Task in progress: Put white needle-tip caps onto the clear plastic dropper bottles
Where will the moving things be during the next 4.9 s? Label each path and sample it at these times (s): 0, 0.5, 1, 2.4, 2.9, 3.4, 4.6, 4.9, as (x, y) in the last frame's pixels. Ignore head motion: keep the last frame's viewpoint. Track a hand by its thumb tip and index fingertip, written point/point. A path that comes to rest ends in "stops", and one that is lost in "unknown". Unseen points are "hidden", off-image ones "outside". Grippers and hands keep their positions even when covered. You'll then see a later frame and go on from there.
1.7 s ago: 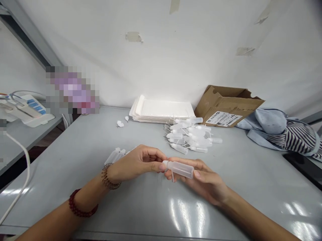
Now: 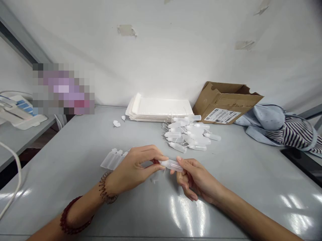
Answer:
clear plastic dropper bottle: (174, 165) (173, 163) (173, 170) (176, 168) (176, 172) (174, 170) (175, 166) (193, 151)
white needle-tip cap: (163, 162) (162, 161) (163, 168) (166, 163) (166, 167) (165, 167) (165, 164) (182, 149)
left hand: (163, 165)/(169, 163) (168, 164)/(167, 165) (168, 172)/(167, 173) (169, 165)/(167, 164) (166, 160)/(156, 173) (168, 161)/(156, 177) (168, 165)/(165, 170) (158, 148)/(160, 149)
right hand: (177, 155)/(171, 174) (177, 158)/(175, 175) (174, 167)/(178, 183) (178, 158)/(180, 187) (174, 178)/(178, 182) (175, 172)/(177, 178) (178, 166)/(175, 174) (197, 153)/(191, 152)

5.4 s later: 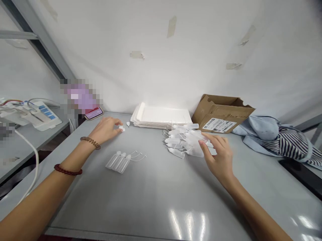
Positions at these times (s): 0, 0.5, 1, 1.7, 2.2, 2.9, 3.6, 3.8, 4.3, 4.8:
clear plastic dropper bottle: (207, 147) (203, 155) (199, 164) stops
clear plastic dropper bottle: (124, 165) (124, 165) (124, 165) (143, 169) (166, 171) (170, 180) (178, 168) (176, 166) (175, 168) (171, 170)
white needle-tip cap: (121, 127) (126, 131) (125, 127) (136, 138) (156, 158) (159, 165) (161, 162) (162, 164) (152, 165) (150, 165)
left hand: (123, 129)/(122, 126) (128, 133)/(127, 132) (127, 128)/(125, 127) (140, 139)/(139, 140) (159, 162)/(163, 163) (162, 169)/(165, 168) (164, 165)/(164, 168) (166, 167)/(166, 169) (169, 171)/(165, 171) (165, 167)/(165, 172)
right hand: (202, 141)/(200, 135) (200, 141)/(199, 136) (115, 176)/(129, 157) (139, 184)/(139, 159) (170, 182)/(158, 159) (166, 165)/(159, 170) (174, 155)/(171, 169) (173, 156)/(171, 168) (171, 157)/(169, 166) (166, 166)/(162, 163)

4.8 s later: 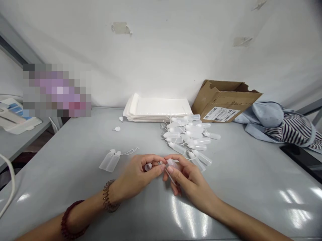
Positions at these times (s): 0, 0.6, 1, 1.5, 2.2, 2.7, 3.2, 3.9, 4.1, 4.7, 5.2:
clear plastic dropper bottle: (174, 169) (175, 175) (177, 172) (177, 169) (176, 175) (176, 178) (173, 182) (170, 181) (170, 182) (172, 182) (174, 183)
white needle-tip cap: (148, 167) (149, 173) (152, 167) (157, 160) (165, 168) (165, 171) (164, 171) (163, 173) (163, 176) (165, 176) (167, 179)
left hand: (166, 165)/(167, 170) (168, 170)/(172, 177) (162, 157)/(164, 157) (162, 160)/(162, 157) (166, 161)/(165, 167) (168, 172)/(168, 173) (168, 171)/(165, 176) (164, 170)/(156, 184) (166, 176)/(158, 191) (168, 171)/(158, 190) (170, 174)/(158, 194)
right hand: (168, 166)/(163, 162) (166, 178)/(162, 162) (168, 176)/(168, 164) (172, 158)/(176, 166) (170, 161)/(175, 170) (170, 162)/(175, 171) (170, 170)/(171, 175) (168, 168)/(169, 175) (165, 171)/(167, 174) (169, 168)/(169, 172) (170, 164)/(171, 172)

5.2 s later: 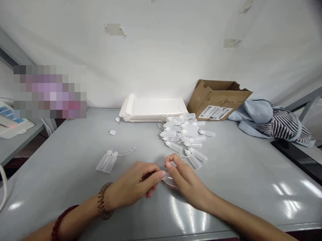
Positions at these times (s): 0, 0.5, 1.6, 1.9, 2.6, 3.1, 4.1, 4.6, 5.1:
clear plastic dropper bottle: (171, 180) (170, 178) (196, 134) hidden hidden hidden hidden hidden hidden
clear plastic dropper bottle: (110, 163) (110, 163) (110, 163) (110, 163) (110, 163) (110, 163) (147, 166) (167, 175) (171, 173)
white needle-tip cap: (113, 132) (113, 132) (114, 132) (115, 133) (114, 137) (114, 137) (120, 136) (152, 164) (154, 169)
left hand: (166, 172)/(155, 191) (162, 176)/(154, 188) (114, 134)/(114, 134) (116, 137)/(118, 131) (120, 137)/(116, 138) (120, 137)/(117, 138) (127, 137)/(124, 137) (159, 165)/(157, 165) (161, 172)/(163, 173)
right hand: (166, 162)/(167, 170) (168, 167)/(169, 173) (195, 136)/(189, 131) (194, 138)/(190, 130) (187, 148)/(192, 135) (112, 181)/(126, 160) (149, 175)/(141, 154) (169, 191)/(160, 156) (181, 177)/(159, 165)

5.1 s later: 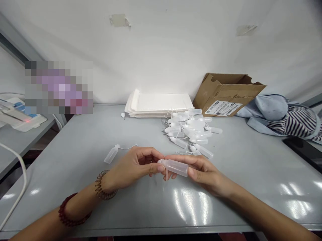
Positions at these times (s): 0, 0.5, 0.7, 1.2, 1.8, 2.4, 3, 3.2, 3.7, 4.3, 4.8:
clear plastic dropper bottle: (177, 167) (175, 158) (175, 157) (174, 160) (174, 158) (174, 164) (175, 165) (174, 163) (173, 162) (175, 163) (177, 165)
left hand: (167, 167)/(168, 167) (167, 167)/(165, 165) (168, 166)/(165, 165) (170, 168)/(165, 168) (167, 165)/(164, 165) (164, 165)/(166, 161) (166, 158)/(161, 168) (166, 163)/(166, 164) (162, 149)/(158, 167) (168, 162)/(164, 174) (167, 167)/(163, 177)
right hand: (188, 171)/(165, 159) (185, 153)/(174, 147) (186, 154)/(176, 150) (186, 161)/(174, 154) (182, 161)/(173, 152) (176, 153)/(184, 182) (174, 165)/(178, 173) (176, 154)/(185, 176) (176, 161)/(180, 173) (178, 152)/(185, 174) (177, 151)/(192, 178)

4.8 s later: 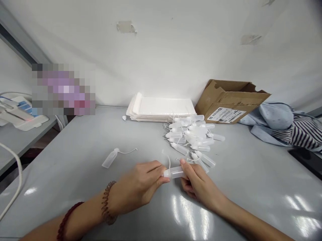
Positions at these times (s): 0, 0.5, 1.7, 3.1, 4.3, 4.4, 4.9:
clear plastic dropper bottle: (178, 173) (206, 140) hidden hidden hidden hidden hidden
white needle-tip cap: (166, 173) (195, 133) hidden hidden hidden hidden hidden
clear plastic dropper bottle: (110, 159) (110, 159) (110, 159) (169, 182) (176, 167) stops
white needle-tip cap: (124, 118) (124, 118) (118, 122) (163, 163) stops
left hand: (167, 175)/(163, 185) (145, 142)/(149, 141) (120, 123)/(123, 120) (168, 162)/(167, 168) (165, 168)/(168, 167) (164, 168)/(170, 168) (166, 161)/(159, 179)
right hand: (178, 159)/(193, 188) (218, 141)/(212, 156) (110, 182)/(121, 157) (171, 191)/(165, 173) (181, 170)/(171, 165) (179, 166)/(175, 182) (179, 175)/(173, 165)

